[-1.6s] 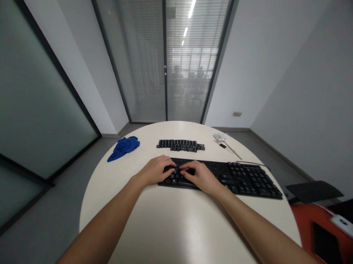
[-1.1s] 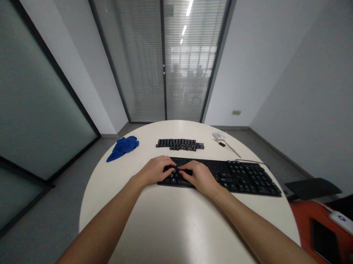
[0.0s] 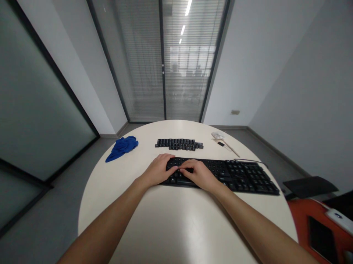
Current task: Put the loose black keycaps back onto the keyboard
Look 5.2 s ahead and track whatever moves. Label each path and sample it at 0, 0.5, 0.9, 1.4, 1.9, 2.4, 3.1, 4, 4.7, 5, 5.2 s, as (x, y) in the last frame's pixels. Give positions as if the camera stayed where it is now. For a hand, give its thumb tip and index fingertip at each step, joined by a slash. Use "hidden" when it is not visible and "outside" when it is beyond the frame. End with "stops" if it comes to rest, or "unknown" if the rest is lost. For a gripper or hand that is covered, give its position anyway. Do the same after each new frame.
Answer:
black keycap: (170, 148) (170, 148) (170, 148) (170, 148) (170, 148) (170, 148) (170, 148) (171, 147) (184, 169) stops
right hand: (181, 170)/(177, 170) (182, 165)/(183, 158) (180, 166)/(183, 158) (181, 167)/(183, 157) (180, 167)/(183, 157) (180, 169)/(183, 158) (183, 154)/(182, 153) (173, 147)/(172, 146) (186, 171)/(185, 170) stops

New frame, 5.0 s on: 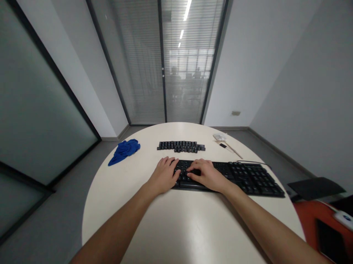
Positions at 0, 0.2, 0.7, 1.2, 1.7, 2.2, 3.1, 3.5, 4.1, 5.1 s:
black keyboard: (219, 177) (219, 177) (219, 177) (219, 177) (219, 177) (219, 177) (219, 177) (217, 177) (204, 178) (205, 177)
left hand: (179, 170)/(179, 161) (182, 170)/(178, 160) (181, 171)/(178, 161) (182, 170)/(179, 161) (182, 171)/(178, 162) (182, 172)/(178, 161) (182, 172)/(179, 161) (189, 184)/(185, 162) (170, 167)/(169, 164) (169, 168)/(173, 165)
right hand: (188, 174)/(187, 173) (188, 175)/(186, 172) (188, 175)/(184, 171) (188, 175)/(185, 172) (187, 169)/(189, 162) (187, 170)/(188, 161) (186, 172)/(188, 161) (192, 182)/(191, 161) (180, 192)/(178, 165) (176, 153)/(175, 152)

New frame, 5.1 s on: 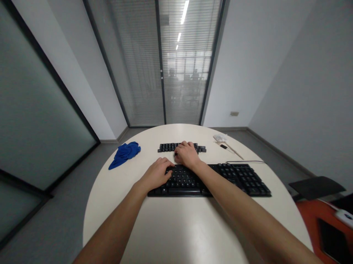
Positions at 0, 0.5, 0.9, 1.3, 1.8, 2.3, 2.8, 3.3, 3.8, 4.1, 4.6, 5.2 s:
black keycap: (176, 153) (180, 177) (180, 177) (179, 177) (179, 177) (181, 175) (183, 174) (183, 174) (183, 175) hidden hidden hidden
left hand: (170, 171)/(175, 168) (170, 170)/(174, 168) (170, 170)/(174, 169) (174, 175)/(176, 172) (174, 177)/(177, 172) (176, 197)/(180, 170) (179, 193)/(181, 169) stops
right hand: (177, 155)/(176, 154) (183, 181)/(180, 178) (182, 181)/(179, 178) (181, 180)/(177, 177) (182, 186)/(179, 181) (188, 196)/(181, 179) (190, 193)/(182, 178) (190, 193)/(182, 179) (190, 193)/(183, 179) (187, 179)/(184, 176) (184, 155)/(183, 153) (182, 154)/(182, 153)

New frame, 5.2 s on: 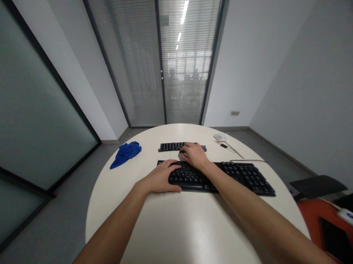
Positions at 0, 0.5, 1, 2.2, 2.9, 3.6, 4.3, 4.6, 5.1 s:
black keycap: (181, 152) (188, 172) (188, 172) (188, 173) stops
left hand: (181, 192)/(182, 167) (179, 192)/(181, 168) (182, 190)/(181, 168) (182, 184)/(182, 168) (182, 184)/(181, 168) (182, 192)/(188, 174) (182, 193)/(188, 178) stops
right hand: (183, 153)/(182, 152) (190, 173)/(189, 172) (190, 173)/(189, 173) (189, 175)/(188, 174) (189, 176)/(185, 175) (194, 184)/(189, 178) (195, 191)/(190, 180) (194, 191)/(191, 181) (192, 186)/(190, 180)

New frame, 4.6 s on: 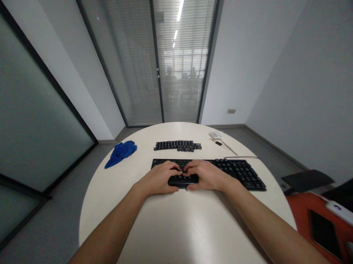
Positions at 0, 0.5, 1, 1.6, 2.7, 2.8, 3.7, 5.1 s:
black keycap: (179, 150) (179, 150) (179, 150) (177, 149) (187, 169) (186, 169) (186, 171) (187, 174)
right hand: (189, 188)/(185, 179) (186, 183)/(184, 177) (190, 157)/(188, 157) (180, 151)/(177, 150) (189, 171)/(186, 169) (189, 171)/(185, 168) (189, 174)/(186, 172) (193, 186)/(189, 180)

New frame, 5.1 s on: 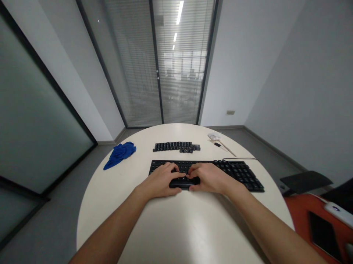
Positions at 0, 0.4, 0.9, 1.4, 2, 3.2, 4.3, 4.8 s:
black keycap: (181, 151) (181, 151) (181, 151) (181, 151) (181, 151) (187, 173) stops
right hand: (192, 188)/(188, 182) (191, 187)/(187, 179) (190, 169)/(189, 170) (186, 156)/(184, 152) (182, 152)/(182, 151) (188, 176)/(186, 174) (192, 177)/(186, 175) (193, 193)/(188, 177)

